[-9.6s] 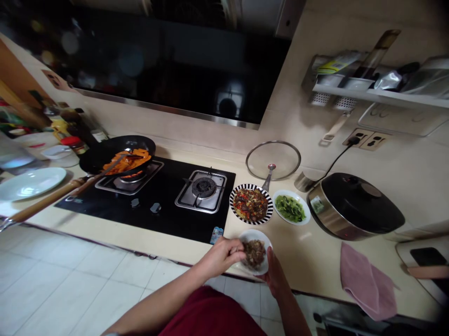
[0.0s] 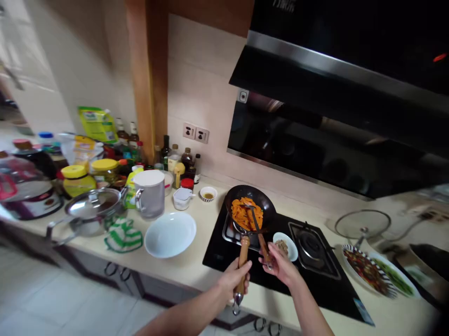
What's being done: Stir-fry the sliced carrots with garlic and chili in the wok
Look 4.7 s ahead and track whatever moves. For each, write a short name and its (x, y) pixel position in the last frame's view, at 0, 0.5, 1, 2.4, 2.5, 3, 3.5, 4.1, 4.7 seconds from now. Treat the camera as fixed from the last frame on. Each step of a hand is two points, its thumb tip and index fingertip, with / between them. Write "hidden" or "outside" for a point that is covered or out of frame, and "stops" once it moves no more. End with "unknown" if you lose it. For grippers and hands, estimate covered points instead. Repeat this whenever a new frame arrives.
metal spatula with wooden handle: (260, 235) (278, 212) hidden (276, 217) (275, 216) (277, 203) (269, 201) (259, 200) (256, 206)
sliced carrots: (246, 214) (248, 214) hidden (247, 207) (247, 207) (242, 208) (241, 204) (239, 201) (241, 204)
left hand: (252, 258)/(245, 264) (248, 262)/(239, 259) (247, 263)/(239, 257) (246, 261)/(236, 256) (246, 262)/(237, 256) (246, 263)/(236, 255) (247, 262)/(234, 254) (247, 261)/(239, 257) (247, 262)/(239, 257)
right hand: (267, 243)/(267, 243) (298, 218)/(291, 213) unknown

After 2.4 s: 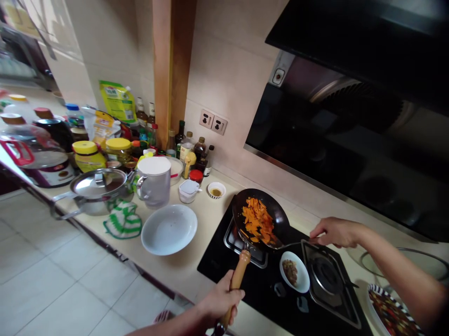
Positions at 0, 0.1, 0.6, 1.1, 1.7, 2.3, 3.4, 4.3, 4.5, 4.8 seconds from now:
metal spatula with wooden handle: (293, 244) (292, 241) (296, 222) (286, 219) (274, 214) (269, 223) (282, 219) (276, 232) (279, 227) (267, 230)
sliced carrots: (258, 221) (258, 220) (252, 218) (251, 214) (250, 210) (251, 216) (251, 215) (250, 222) (251, 215) (255, 217)
right hand: (318, 244)/(314, 247) (317, 241)/(311, 244) (323, 225)/(308, 226) unknown

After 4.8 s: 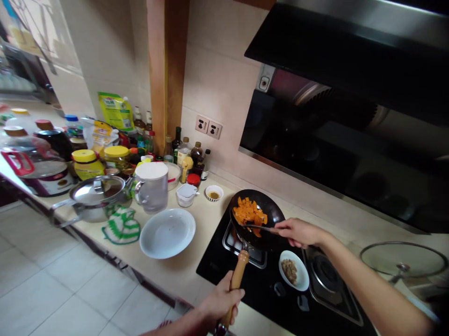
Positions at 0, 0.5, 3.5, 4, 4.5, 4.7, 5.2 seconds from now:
metal spatula with wooden handle: (262, 228) (280, 243) hidden (273, 258) (275, 257) (276, 257) (286, 233)
sliced carrots: (249, 215) (253, 217) (255, 228) stops
left hand: (246, 288)/(236, 273) (248, 288)/(240, 277) (260, 245)/(286, 271) (259, 244)/(285, 269) (260, 243)/(285, 269) (270, 247)/(284, 271) (248, 286)/(240, 281)
right hand: (280, 234)/(278, 238) (297, 274)/(295, 280) unknown

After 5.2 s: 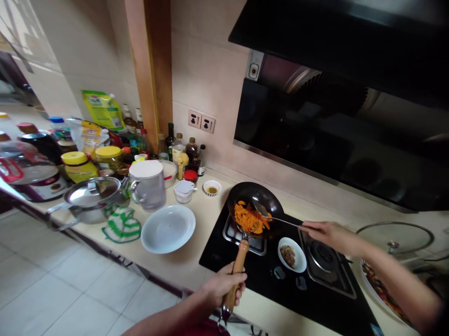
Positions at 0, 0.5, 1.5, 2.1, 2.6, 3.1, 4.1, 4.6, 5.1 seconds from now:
metal spatula with wooden handle: (282, 220) (282, 222) (281, 226) (289, 212) (276, 201) (275, 205) (273, 216) (264, 203) (282, 220)
sliced carrots: (250, 218) (250, 215) (249, 209) (243, 205) (241, 209) (242, 209) (244, 209) (248, 207) (248, 207)

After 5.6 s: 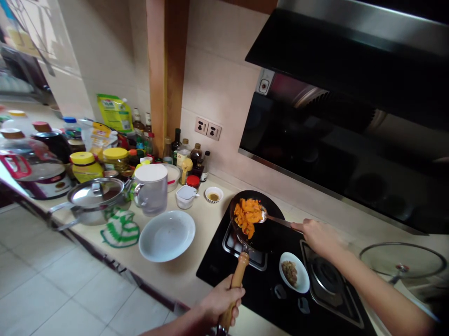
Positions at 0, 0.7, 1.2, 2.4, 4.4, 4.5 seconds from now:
metal spatula with wooden handle: (278, 220) (285, 209) (287, 230) (262, 224) (268, 244) (267, 237)
sliced carrots: (248, 216) (247, 225) (245, 226) (249, 218) (252, 223) (252, 223)
right hand: (310, 231)/(292, 226) (312, 219)/(297, 215) (317, 225)/(306, 226) (282, 225)/(276, 226) (280, 270)/(279, 266) (273, 257)/(273, 254)

